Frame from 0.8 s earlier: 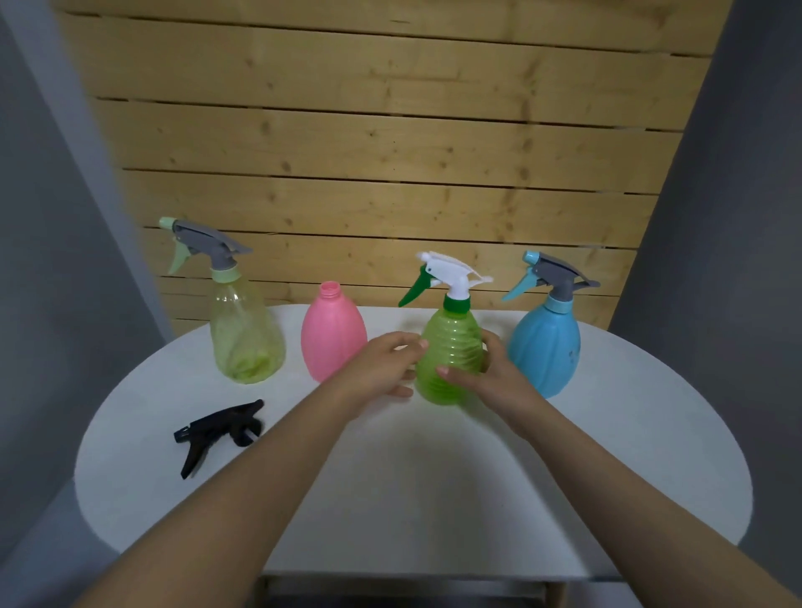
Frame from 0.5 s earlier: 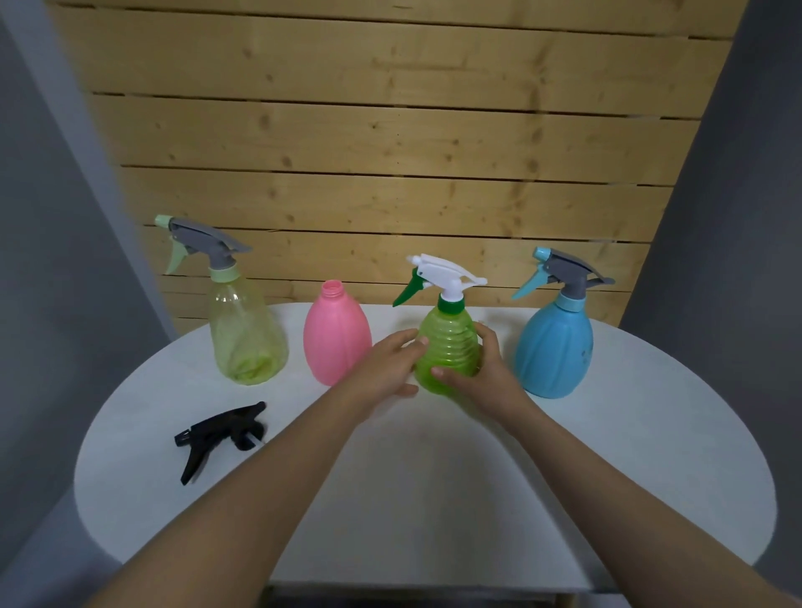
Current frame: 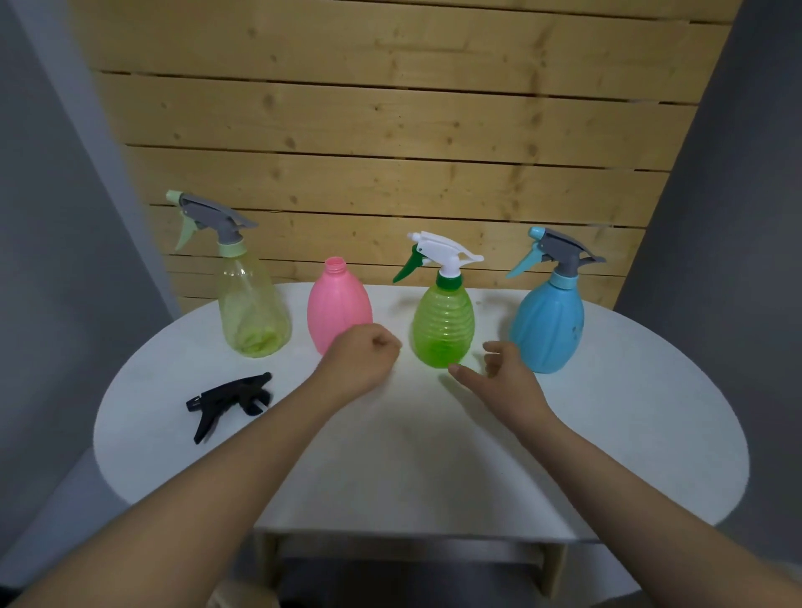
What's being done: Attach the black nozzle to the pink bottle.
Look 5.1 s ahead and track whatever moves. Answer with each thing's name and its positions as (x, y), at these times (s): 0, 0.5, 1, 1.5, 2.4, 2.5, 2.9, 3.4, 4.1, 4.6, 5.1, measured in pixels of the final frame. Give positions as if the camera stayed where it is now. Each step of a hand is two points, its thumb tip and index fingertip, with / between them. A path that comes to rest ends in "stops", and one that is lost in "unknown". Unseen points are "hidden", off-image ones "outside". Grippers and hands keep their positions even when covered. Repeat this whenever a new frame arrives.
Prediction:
pink bottle: (338, 307) (338, 307) (338, 307) (333, 311) (538, 389) (539, 387) (531, 384) (525, 383) (507, 390) (504, 413) (483, 400)
black spray nozzle: (229, 397) (258, 390) (217, 400) (211, 388) (328, 338) (339, 335) (351, 336) (346, 321) (369, 341) (391, 386) (371, 400)
left hand: (392, 339)/(402, 348) (279, 393)/(269, 389) (276, 394)/(233, 401) (269, 388)/(247, 358) (361, 319)/(354, 301) (368, 316)/(359, 313) (384, 321)/(371, 293) (383, 315)/(360, 273) (412, 346)/(393, 290) (443, 383)/(437, 369) (415, 379)/(421, 377)
right hand: (447, 367)/(481, 343) (401, 387)/(411, 382) (343, 348)/(367, 327) (304, 323)/(355, 281) (519, 415)/(524, 331) (524, 413)/(530, 329) (518, 414)/(522, 325) (513, 412)/(514, 320) (497, 421)/(494, 334) (488, 420)/(470, 356) (502, 383)/(492, 329)

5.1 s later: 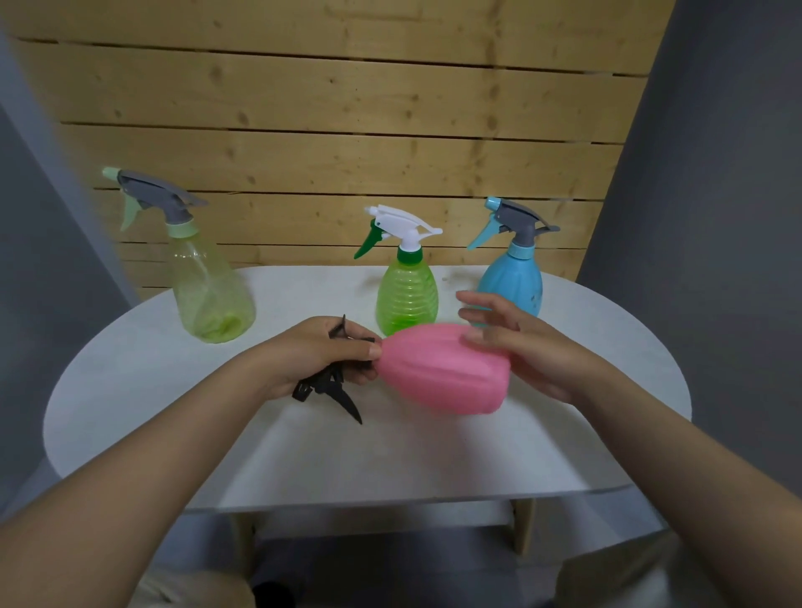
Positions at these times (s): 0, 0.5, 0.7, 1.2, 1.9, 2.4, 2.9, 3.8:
pink bottle: (444, 367) (437, 362) (424, 346) (423, 337) (423, 347) (427, 333) (384, 288) (318, 294)
black spray nozzle: (331, 372) (325, 375) (317, 371) (317, 366) (317, 353) (315, 333) (292, 228) (295, 217)
left hand: (377, 352)/(383, 349) (372, 359)/(378, 341) (362, 351)/(369, 338) (358, 344)/(365, 332) (356, 334)/(364, 328) (352, 309)/(361, 295) (371, 274)/(377, 286) (339, 305)/(300, 263)
right hand: (460, 349)/(451, 299) (485, 299)/(445, 346) (467, 341)/(452, 309) (464, 355)/(456, 299) (457, 344)/(444, 319) (469, 316)/(448, 310) (398, 323)/(433, 282) (402, 333)/(408, 308)

